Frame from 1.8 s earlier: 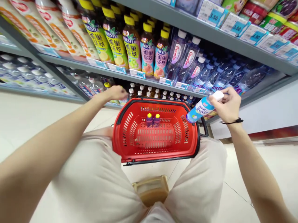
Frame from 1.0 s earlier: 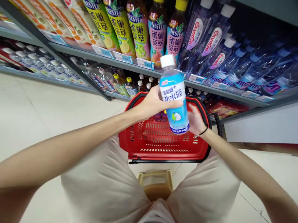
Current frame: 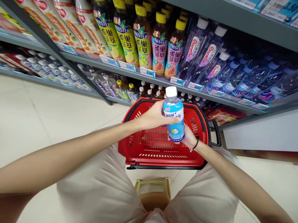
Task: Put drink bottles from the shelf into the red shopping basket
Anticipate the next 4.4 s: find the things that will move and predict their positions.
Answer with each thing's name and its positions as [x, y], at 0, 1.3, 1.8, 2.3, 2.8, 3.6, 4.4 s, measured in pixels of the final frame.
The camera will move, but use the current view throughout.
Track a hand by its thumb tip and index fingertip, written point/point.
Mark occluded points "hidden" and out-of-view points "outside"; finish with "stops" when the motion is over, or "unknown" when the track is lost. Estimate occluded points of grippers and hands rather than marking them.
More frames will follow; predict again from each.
left hand: [181, 122]/[178, 111] [182, 108]/[178, 111] [180, 102]/[176, 111] [179, 102]/[174, 110] [181, 112]/[178, 112] [177, 104]/[179, 108] [176, 100]/[176, 107]
right hand: [178, 120]/[167, 127] [177, 122]/[166, 129] [177, 122]/[167, 133] [177, 122]/[166, 134] [175, 123]/[166, 132] [180, 121]/[167, 129] [181, 117]/[167, 129]

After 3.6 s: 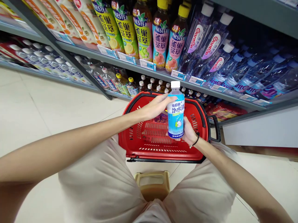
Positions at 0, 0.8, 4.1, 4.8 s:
light blue drink bottle with white cap: [176, 111] [176, 108] [200, 106] [181, 116]
left hand: [178, 97]/[179, 102] [176, 93]/[176, 101] [129, 96]/[113, 97] [182, 98]/[181, 98]
right hand: [181, 115]/[167, 123] [182, 111]/[167, 123] [196, 111]/[188, 113] [179, 122]/[175, 123]

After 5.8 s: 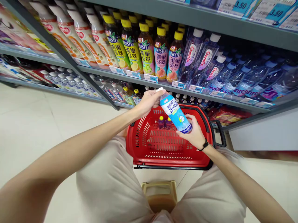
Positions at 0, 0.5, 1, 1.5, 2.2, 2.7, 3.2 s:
light blue drink bottle with white cap: [175, 112] [175, 108] [176, 109] [176, 111] [169, 108] [186, 126] [182, 127]
left hand: [167, 90]/[168, 97] [163, 87]/[156, 96] [167, 90]/[157, 95] [167, 93]/[157, 97] [168, 99]/[165, 99] [188, 123]/[183, 119] [180, 125]/[176, 122]
right hand: [176, 132]/[184, 117] [182, 122]/[184, 116] [193, 112]/[182, 122] [192, 114]/[181, 126] [178, 127]/[185, 116] [192, 131]/[191, 128] [194, 134]/[191, 131]

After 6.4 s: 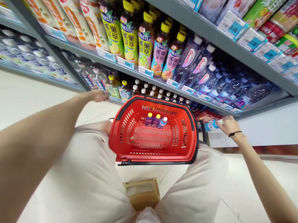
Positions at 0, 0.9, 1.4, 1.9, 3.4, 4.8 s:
light blue drink bottle with white cap: [213, 125] [171, 121] [170, 111] [168, 118] [173, 126] [173, 126]
left hand: [122, 96]/[111, 100] [173, 128]/[170, 119] [175, 106]/[170, 106] [173, 114]/[168, 109] [176, 118]/[168, 117] [175, 119]/[166, 117]
right hand: [219, 122]/[222, 122] [178, 114]/[179, 115] [174, 113]/[163, 120] [171, 116]/[162, 122] [170, 120]/[165, 135] [171, 120]/[166, 135]

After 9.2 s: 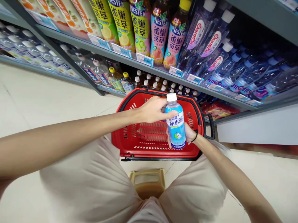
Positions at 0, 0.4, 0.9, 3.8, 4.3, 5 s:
light blue drink bottle with white cap: [176, 123] [173, 116] [165, 103] [175, 118] stops
left hand: [176, 113]/[168, 112] [176, 100]/[161, 103] [163, 78]/[151, 88] [93, 109]/[87, 109] [95, 104]/[91, 105] [101, 101]/[98, 104]
right hand: [173, 119]/[167, 130] [175, 113]/[167, 130] [178, 113]/[172, 111] [198, 106]/[199, 102] [193, 104]/[192, 99] [225, 110]/[225, 108]

